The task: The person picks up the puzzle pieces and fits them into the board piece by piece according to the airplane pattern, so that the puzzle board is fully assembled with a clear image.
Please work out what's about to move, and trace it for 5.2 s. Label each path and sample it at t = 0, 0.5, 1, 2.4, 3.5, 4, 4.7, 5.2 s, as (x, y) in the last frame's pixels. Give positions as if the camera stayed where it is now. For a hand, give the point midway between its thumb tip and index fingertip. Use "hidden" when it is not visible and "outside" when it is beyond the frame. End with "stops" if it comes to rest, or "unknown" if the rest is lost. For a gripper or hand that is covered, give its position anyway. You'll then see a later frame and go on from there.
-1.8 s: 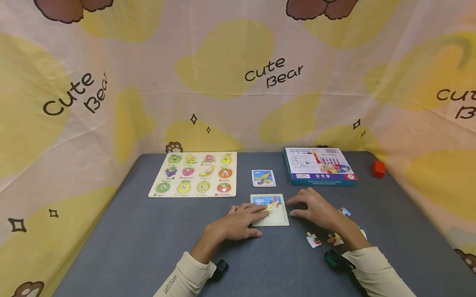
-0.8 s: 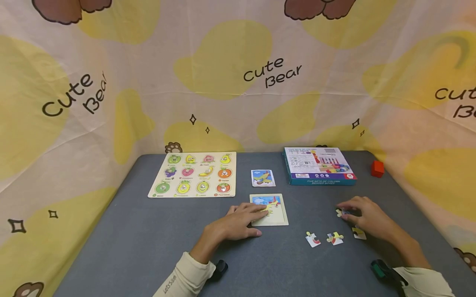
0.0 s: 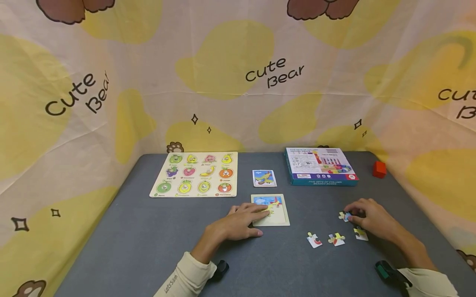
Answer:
blue and yellow jigsaw piece: (345, 217) (345, 217) (343, 216) (283, 208) stops
right hand: (344, 216) (346, 219) (343, 220) (283, 210) (275, 209) stops

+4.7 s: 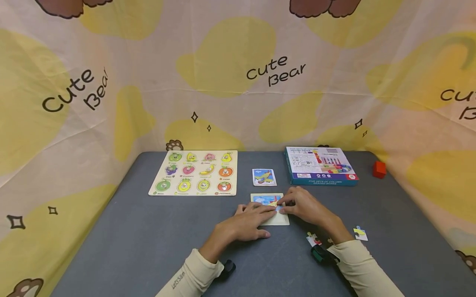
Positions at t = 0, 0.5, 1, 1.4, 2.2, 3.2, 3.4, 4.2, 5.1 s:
white and red jigsaw piece: (313, 239) (313, 239) (313, 239) (313, 240) (312, 240) (295, 227) (288, 223) (264, 218) (261, 218)
right hand: (276, 209) (278, 209) (295, 224) (307, 237) (310, 243) (295, 231) (288, 227) (264, 220) (258, 217)

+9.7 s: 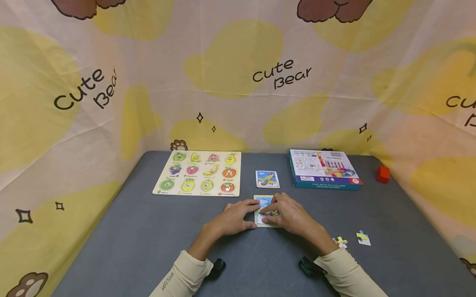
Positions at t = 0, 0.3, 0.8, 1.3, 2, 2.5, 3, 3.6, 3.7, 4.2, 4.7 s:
right hand: (259, 219) (259, 220) (260, 218) (260, 219) (261, 217) (261, 216) (281, 216) (314, 232) (319, 235) (336, 246) (337, 246)

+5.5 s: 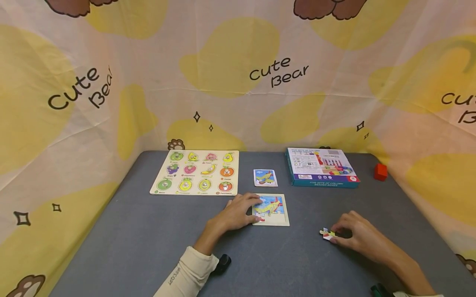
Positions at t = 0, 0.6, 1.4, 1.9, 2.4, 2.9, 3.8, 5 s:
yellow, red and white jigsaw piece: (327, 234) (300, 225) (273, 218) stops
right hand: (327, 238) (300, 229) (274, 220) (269, 219) (269, 221) (268, 219) (274, 215) (338, 227)

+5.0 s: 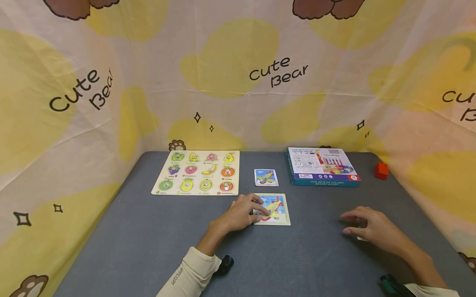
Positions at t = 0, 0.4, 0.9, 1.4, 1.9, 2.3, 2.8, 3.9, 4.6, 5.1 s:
yellow and white corner jigsaw piece: (361, 238) (361, 234) (362, 234) (359, 233) (335, 222) (312, 217) (292, 214) (280, 218) stops
right hand: (339, 226) (357, 233) (363, 238) (359, 237) (334, 228) (312, 222) (292, 218) (279, 218) (277, 218) (279, 215)

